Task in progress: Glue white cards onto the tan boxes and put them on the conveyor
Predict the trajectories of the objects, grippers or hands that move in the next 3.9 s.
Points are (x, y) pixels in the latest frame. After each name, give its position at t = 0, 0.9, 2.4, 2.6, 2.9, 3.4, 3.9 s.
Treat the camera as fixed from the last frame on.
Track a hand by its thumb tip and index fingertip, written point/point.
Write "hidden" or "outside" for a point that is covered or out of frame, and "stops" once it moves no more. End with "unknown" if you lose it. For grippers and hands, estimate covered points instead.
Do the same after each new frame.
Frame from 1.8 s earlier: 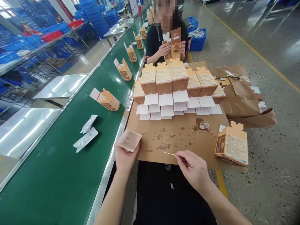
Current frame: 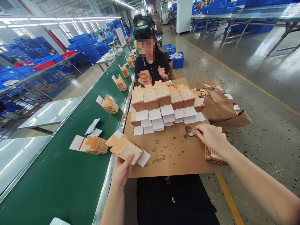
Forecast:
cotton swab: (194, 131) (154, 157) (194, 151) (197, 149) (197, 130) (193, 131) (157, 160)
tan box with white flaps: (126, 149) (130, 150) (89, 147) stops
tan box with white flaps: hidden (131, 109) (131, 109) (130, 111) (112, 119) (131, 150) (132, 152)
left hand: (131, 152)/(126, 146) (140, 154)/(130, 149) unknown
right hand: (196, 130)/(196, 136) (155, 156)/(154, 163) (202, 151)/(202, 157) (208, 150)/(206, 155) (202, 129)/(201, 135) (194, 131)/(194, 136) (158, 159)/(157, 166)

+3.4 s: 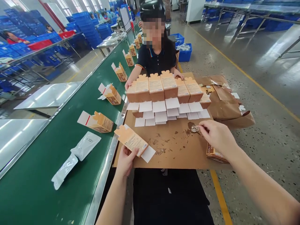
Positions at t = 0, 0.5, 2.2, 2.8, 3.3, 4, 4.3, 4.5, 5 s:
cotton swab: (197, 128) (156, 153) (189, 144) (205, 145) (198, 127) (154, 155) (157, 151) (164, 148) (169, 148)
tan box with white flaps: (133, 141) (133, 143) (85, 144) (115, 84) stops
tan box with white flaps: (132, 92) (132, 92) (132, 92) (120, 111) (108, 129) (132, 140) (133, 142) (128, 143) (118, 151)
left hand: (138, 146)/(133, 141) (141, 148)/(132, 143) (101, 149)/(74, 152) unknown
right hand: (198, 128)/(196, 133) (158, 151)/(156, 158) (199, 146)/(197, 151) (219, 148)/(216, 153) (202, 126)/(200, 132) (157, 153)/(155, 159) (161, 150)/(159, 156) (169, 147)/(167, 153) (176, 146)/(173, 153)

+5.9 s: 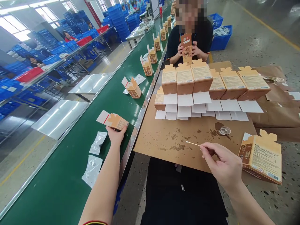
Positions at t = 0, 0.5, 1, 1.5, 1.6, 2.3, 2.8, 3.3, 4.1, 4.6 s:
cotton swab: (194, 144) (216, 151) (236, 157) (232, 132) (229, 131) (180, 151) (184, 150) (196, 154) (232, 156) (239, 157)
tan box with white flaps: (115, 122) (126, 106) stops
tan box with white flaps: (169, 79) (169, 79) (167, 81) (148, 112) (151, 128) (159, 134) (166, 141) (140, 135) (115, 122) (115, 122)
tan box with white flaps: hidden hidden hidden hidden hidden hidden hidden hidden (166, 78) (163, 98)
left hand: (126, 126)/(112, 123) (128, 119)/(111, 117) (163, 76)/(157, 80) (146, 118)/(144, 112) (149, 134)/(145, 127) (161, 142)/(152, 135) (167, 152)/(155, 140) (143, 142)/(128, 140) (119, 140)/(100, 141) unknown
right hand: (203, 145)/(199, 150) (228, 156)/(223, 160) (255, 164)/(247, 166) (242, 135)/(235, 139) (236, 133)/(230, 137) (187, 151)/(184, 156) (191, 150)/(187, 156) (205, 156)/(201, 162) (244, 161)/(242, 165) (260, 165)/(252, 168)

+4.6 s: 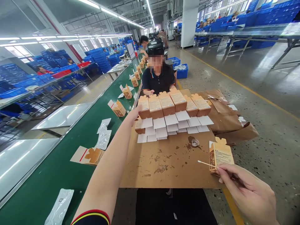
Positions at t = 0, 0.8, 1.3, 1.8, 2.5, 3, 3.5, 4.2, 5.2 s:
cotton swab: (207, 164) (198, 143) (162, 174) (173, 169) (177, 170) (193, 167) (203, 162) (198, 143) (177, 169)
tan box with white flaps: (141, 123) (139, 160) (139, 158) (146, 167) (93, 166) (121, 111) stops
tan box with white flaps: (140, 125) (140, 125) (140, 125) (140, 125) (140, 125) (140, 125) (140, 136) (142, 157) (151, 166)
right hand: (220, 168)/(217, 171) (201, 141)/(200, 146) (164, 170)/(163, 180) (180, 167)/(178, 175) (183, 169)/(183, 176) (201, 169)/(200, 174) (213, 164)/(210, 169) (201, 142)/(200, 147) (183, 168)/(181, 176)

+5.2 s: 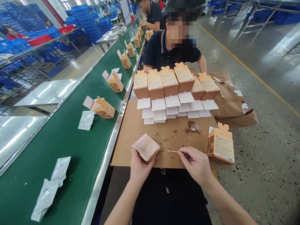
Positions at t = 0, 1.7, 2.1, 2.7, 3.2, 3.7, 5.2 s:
cotton swab: (173, 151) (195, 152) (195, 148) (197, 126) (179, 139) (160, 150) (180, 151)
tan box with white flaps: (147, 148) (84, 132) stops
tan box with white flaps: (141, 84) (141, 84) (141, 85) (125, 129) (136, 135) (140, 134) (89, 139)
left hand: (155, 156)/(142, 148) (88, 146)/(53, 150) (140, 78)/(136, 85) (127, 137)/(126, 129) (141, 142)/(133, 136) (147, 143)/(136, 137) (108, 142)/(80, 140)
right hand: (180, 150)/(177, 157) (203, 155)/(201, 158) (205, 151)/(202, 156) (200, 124)/(199, 129) (186, 139)/(182, 142) (162, 150)/(160, 156) (186, 151)/(185, 157)

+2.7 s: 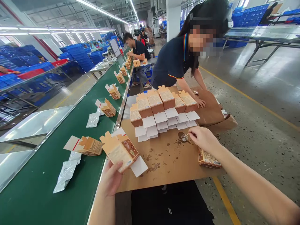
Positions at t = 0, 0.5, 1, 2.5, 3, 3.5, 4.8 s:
cotton swab: (187, 136) (172, 151) (157, 167) (175, 164) (187, 167) (201, 159) (180, 145)
tan box with white flaps: (120, 150) (131, 154) (135, 153) (83, 167) (104, 117) stops
tan box with white flaps: (136, 116) (136, 116) (136, 116) (136, 116) (136, 116) (128, 119) (139, 150)
left hand: (122, 158)/(121, 150) (136, 161)/(128, 157) (143, 161)/(131, 157) (103, 167)/(71, 171) (108, 130)/(103, 129) (129, 122)/(127, 123) (147, 157)/(140, 153)
right hand: (190, 133)/(190, 139) (178, 150)/(175, 154) (159, 167)/(158, 173) (180, 162)/(181, 169) (196, 166)/(194, 171) (210, 162)/(210, 165) (184, 144)/(182, 149)

